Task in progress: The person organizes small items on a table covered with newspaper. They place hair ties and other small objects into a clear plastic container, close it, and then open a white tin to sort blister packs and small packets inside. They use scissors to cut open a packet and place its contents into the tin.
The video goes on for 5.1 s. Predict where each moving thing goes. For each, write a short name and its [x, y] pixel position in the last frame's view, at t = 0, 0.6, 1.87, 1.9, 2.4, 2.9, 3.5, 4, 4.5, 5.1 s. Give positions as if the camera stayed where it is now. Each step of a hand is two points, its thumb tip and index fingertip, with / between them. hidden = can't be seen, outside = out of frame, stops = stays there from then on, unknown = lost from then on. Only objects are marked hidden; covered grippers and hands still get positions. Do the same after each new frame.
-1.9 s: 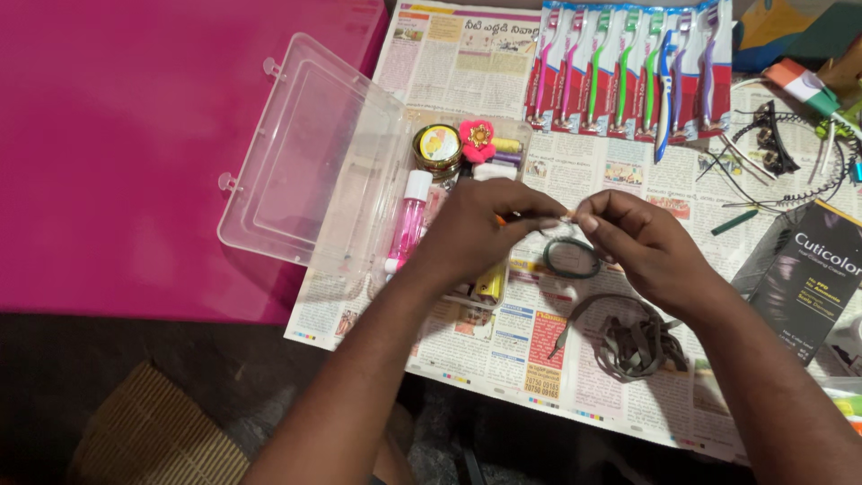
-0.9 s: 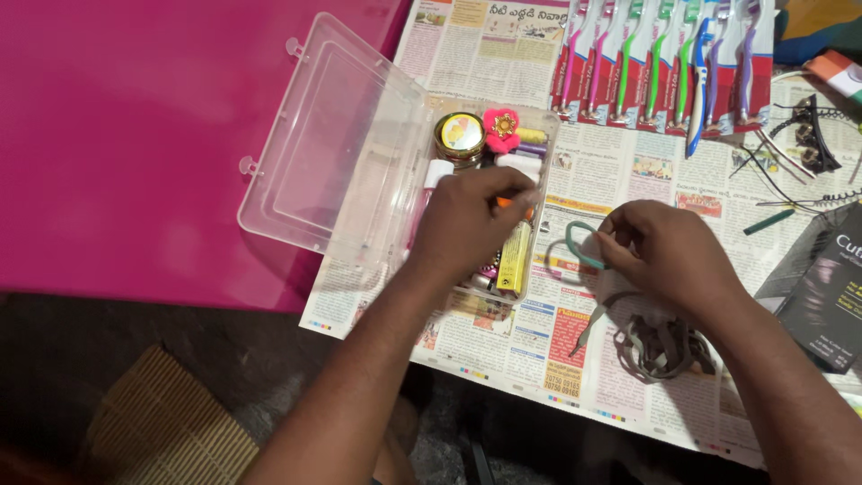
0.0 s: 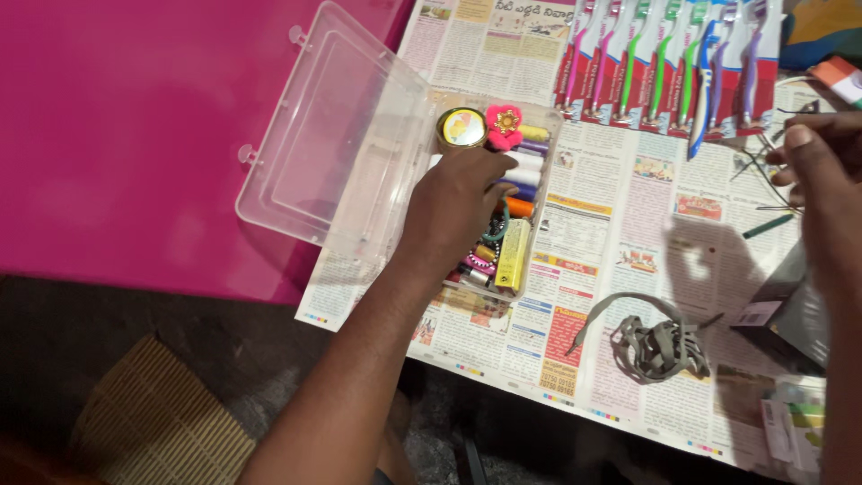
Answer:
green hair tie: [496, 222] hidden hidden hidden [484, 210] stops
short dark green pencil: [768, 226] [750, 234] [510, 179] [496, 173] hidden hidden [450, 221] hidden hidden hidden
left hand: [510, 189]/[509, 165] [575, 179]/[563, 160] [521, 210]/[514, 158] [502, 199]/[495, 151] [456, 190]/[438, 190] [454, 206]/[441, 202] [447, 202]/[441, 191] [465, 238]/[468, 210] [463, 239]/[458, 224] [472, 235]/[459, 234]
right hand: [797, 137]/[796, 131] [759, 261]/[757, 248] [622, 211]/[610, 202] [624, 210]/[613, 201] [645, 199]/[630, 195] [651, 196]/[638, 194] [785, 158]/[762, 157] outside outside outside

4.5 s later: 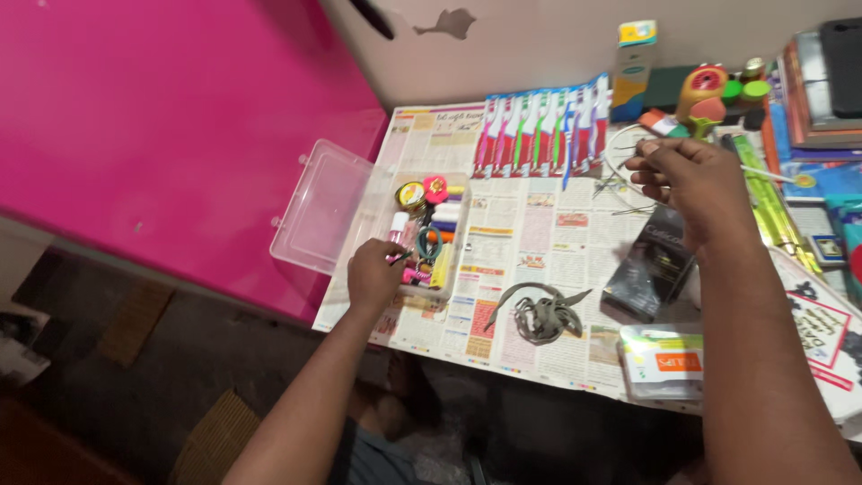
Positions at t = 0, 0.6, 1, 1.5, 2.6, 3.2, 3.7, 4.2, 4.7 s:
dark pen with silver cap: hidden hidden hidden hidden [719, 216] [592, 204] [442, 228] [431, 238] [448, 237]
left hand: [405, 261]/[402, 252] [406, 255]/[400, 257] [404, 237]/[377, 220] [404, 235]/[385, 228] [338, 304]/[322, 326] [354, 295]/[317, 317] stops
right hand: [651, 145]/[641, 150] [793, 135]/[786, 144] [767, 199]/[783, 188] [699, 243]/[716, 220] [727, 179]/[746, 180] [606, 183]/[624, 146] [453, 218]/[469, 191] [440, 203]/[444, 182] [453, 183]/[462, 175]

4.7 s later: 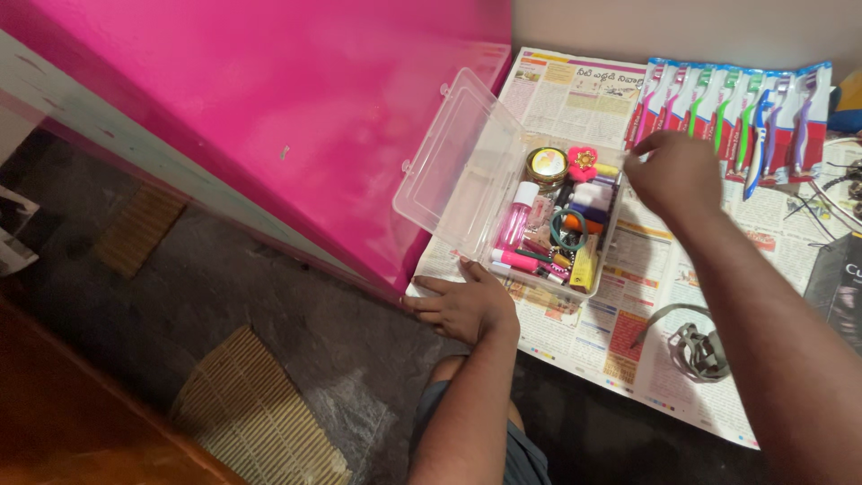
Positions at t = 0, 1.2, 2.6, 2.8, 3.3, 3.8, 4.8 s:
grey shoelace bundle: [698, 349] [689, 347] [526, 249] [522, 253] [541, 261] stops
black Cuticolor box: [838, 296] [838, 296] [838, 296] [838, 296] [858, 282] [804, 284] [744, 309]
right hand: [628, 159]/[637, 152] [689, 361]/[701, 347] [509, 285]/[523, 257] [491, 302]/[514, 249] [800, 279]/outside [786, 299]/outside [726, 324]/[800, 289]

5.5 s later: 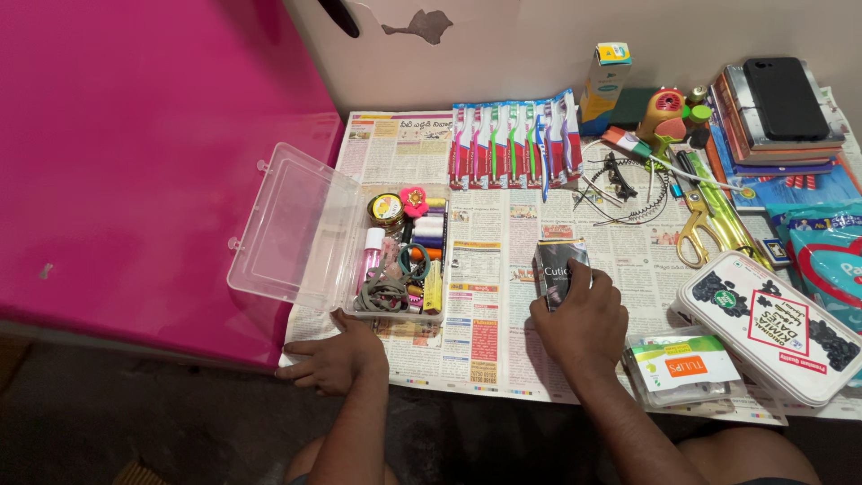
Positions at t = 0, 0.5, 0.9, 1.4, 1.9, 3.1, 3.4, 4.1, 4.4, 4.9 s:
black Cuticolor box: [564, 286] [562, 287] [563, 296] [571, 283] [605, 289] [597, 279] [596, 278] [603, 294] stops
left hand: [336, 310]/[278, 353] [335, 313]/[281, 354] [331, 310]/[283, 348] [342, 316]/[295, 346] [333, 312]/[284, 336] [377, 315]/[356, 286] [394, 320]/[371, 287] [416, 317]/[380, 272] stops
right hand: [538, 305]/[577, 262] [539, 304]/[573, 264] [539, 312]/[575, 272] [547, 306]/[583, 267] [574, 300]/[614, 269] [575, 288]/[615, 260] [574, 293]/[613, 263] [417, 319]/[456, 294] [417, 319]/[450, 294] [415, 316]/[442, 303]

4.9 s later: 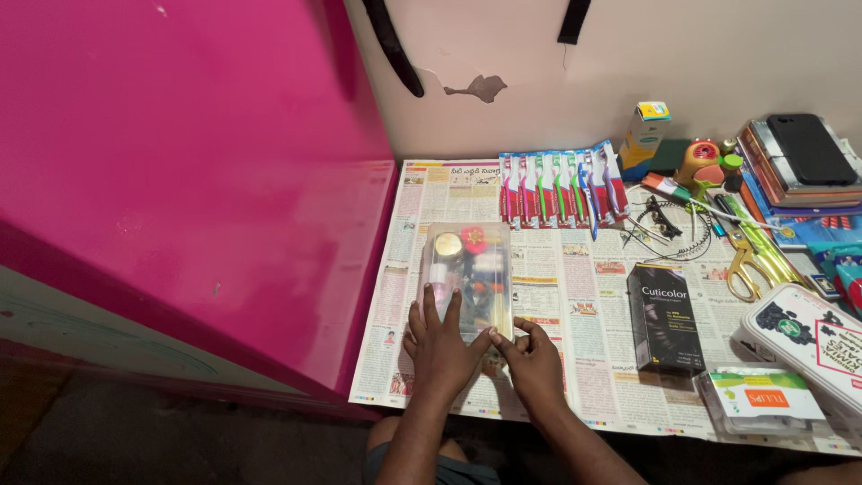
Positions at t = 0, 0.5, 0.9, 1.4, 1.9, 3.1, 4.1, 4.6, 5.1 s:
clear plastic container: [466, 286] [466, 285] [466, 283] [466, 284] [465, 285] [587, 324] [650, 330] [647, 336] [565, 326]
left hand: [493, 336]/[454, 294] [494, 333]/[454, 293] [494, 333]/[454, 294] [494, 334]/[453, 292] [464, 318]/[427, 289] [507, 329]/[513, 318] [571, 355]/[569, 355] [558, 341]/[554, 339] [542, 344]/[547, 348]
right hand: [491, 337]/[510, 326] [496, 288]/[526, 244] [492, 290]/[518, 252] [493, 287]/[512, 262] [506, 289]/[535, 277] [652, 306]/[632, 300] [772, 337]/[727, 327] [728, 348]/[706, 347] [677, 375]/[655, 353]

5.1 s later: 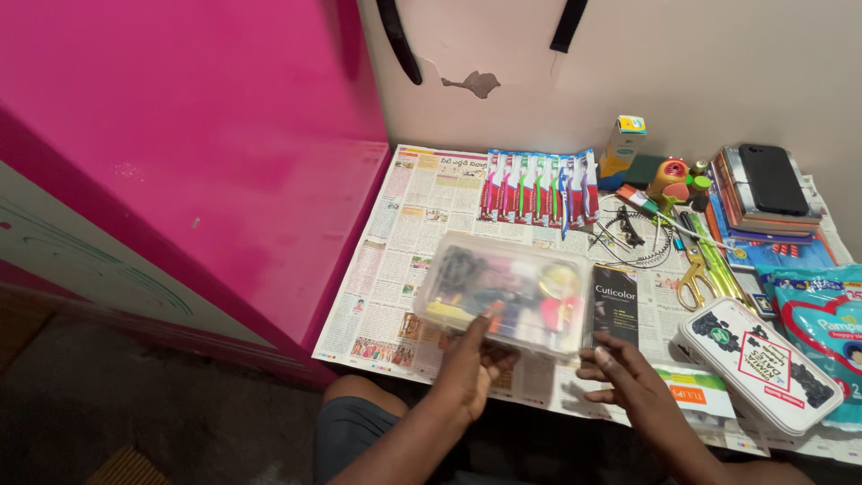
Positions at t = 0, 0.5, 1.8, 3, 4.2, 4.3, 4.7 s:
clear plastic container: [504, 294] [436, 210] [438, 153] stops
black Cuticolor box: [616, 307] [616, 307] [616, 307] [599, 299] [589, 278] [558, 257] [435, 209]
left hand: [489, 315]/[496, 322] [425, 220]/[435, 226] [430, 152]/[432, 178] [637, 337]/[579, 300] [621, 308]/[566, 284] [586, 287]/[536, 263] [460, 231]/[417, 210]
right hand: [602, 354]/[591, 338] [600, 379]/[606, 340] [600, 377]/[606, 357] [674, 325]/[686, 313] [666, 327]/[688, 297] [654, 327]/[668, 304] [626, 343]/[638, 325]

